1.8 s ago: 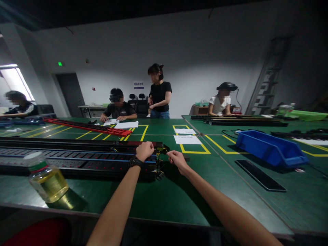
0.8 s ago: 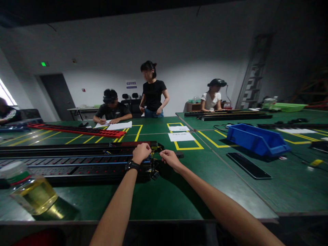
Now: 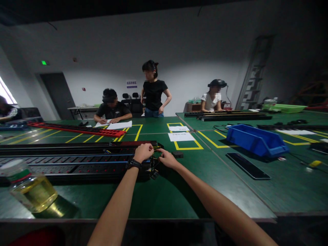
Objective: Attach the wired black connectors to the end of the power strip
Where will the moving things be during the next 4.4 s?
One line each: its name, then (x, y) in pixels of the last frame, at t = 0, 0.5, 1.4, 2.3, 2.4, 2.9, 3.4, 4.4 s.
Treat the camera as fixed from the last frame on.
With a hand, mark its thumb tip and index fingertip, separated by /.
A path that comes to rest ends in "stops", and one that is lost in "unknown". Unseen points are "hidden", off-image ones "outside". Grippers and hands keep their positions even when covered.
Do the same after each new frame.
small black connector block: hidden hidden (175, 156) (158, 154) hidden hidden hidden (155, 161)
left hand: (153, 150)/(153, 151) (155, 151)/(154, 151) (153, 150)/(153, 150) (153, 150)/(153, 150) (152, 150)/(153, 150) (151, 151)/(154, 148) (149, 148)/(151, 147) (148, 157)/(150, 156)
right hand: (160, 159)/(155, 151) (168, 149)/(167, 146) (177, 150)/(178, 151) (158, 155)/(154, 152) (158, 155)/(153, 151) (159, 159)/(151, 150) (160, 156)/(157, 152) (156, 159)/(153, 161)

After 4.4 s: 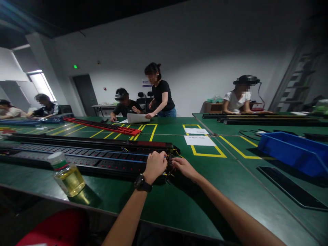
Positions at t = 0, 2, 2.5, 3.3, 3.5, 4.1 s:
small black connector block: (171, 163) hidden hidden (222, 207) (224, 206) (211, 200)

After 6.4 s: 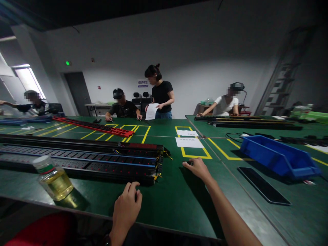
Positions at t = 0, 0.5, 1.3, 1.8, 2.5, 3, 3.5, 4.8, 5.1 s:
right hand: (184, 162)/(188, 165) (169, 166)/(168, 166) (161, 179)/(158, 174) (162, 177)/(158, 174) (159, 177)/(154, 176) (161, 180)/(153, 174) (172, 165)/(171, 168) (164, 168)/(161, 170) (167, 166)/(166, 167)

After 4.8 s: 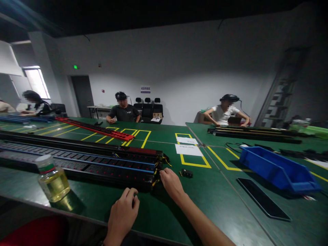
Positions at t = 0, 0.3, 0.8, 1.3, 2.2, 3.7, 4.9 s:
black rectangular module with wires: (162, 166) (163, 165) (199, 170) (199, 175) stops
right hand: (163, 174)/(160, 176) (166, 172)/(165, 174) (204, 166)/(202, 162) (201, 169)/(202, 171) (155, 166)/(155, 169) (163, 162)/(163, 163) (169, 158)/(169, 156)

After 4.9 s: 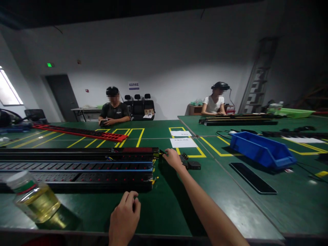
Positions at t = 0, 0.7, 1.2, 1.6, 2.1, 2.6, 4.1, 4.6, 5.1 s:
short yellow-green wire: (162, 152) (162, 154) (159, 153) (159, 154) (165, 154) (157, 155) (156, 153) (199, 158) (199, 153)
right hand: (165, 154)/(165, 152) (167, 153)/(167, 155) (163, 155)/(161, 155) (162, 155)/(161, 156) (170, 155)/(168, 154) (159, 156)/(160, 157) (159, 152)/(159, 154) (199, 157)/(200, 160) (198, 152)/(198, 154)

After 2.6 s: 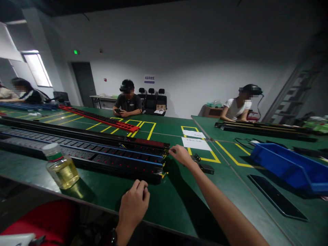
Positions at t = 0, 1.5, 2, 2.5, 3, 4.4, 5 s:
short yellow-green wire: (169, 150) (169, 147) (213, 161) (214, 156) hidden (223, 167) (223, 167)
right hand: (170, 151)/(170, 153) (170, 147)/(170, 149) (212, 160)/(212, 163) (212, 154)/(211, 157) (184, 164)/(182, 164) (193, 159)/(192, 158) (189, 163)/(187, 165)

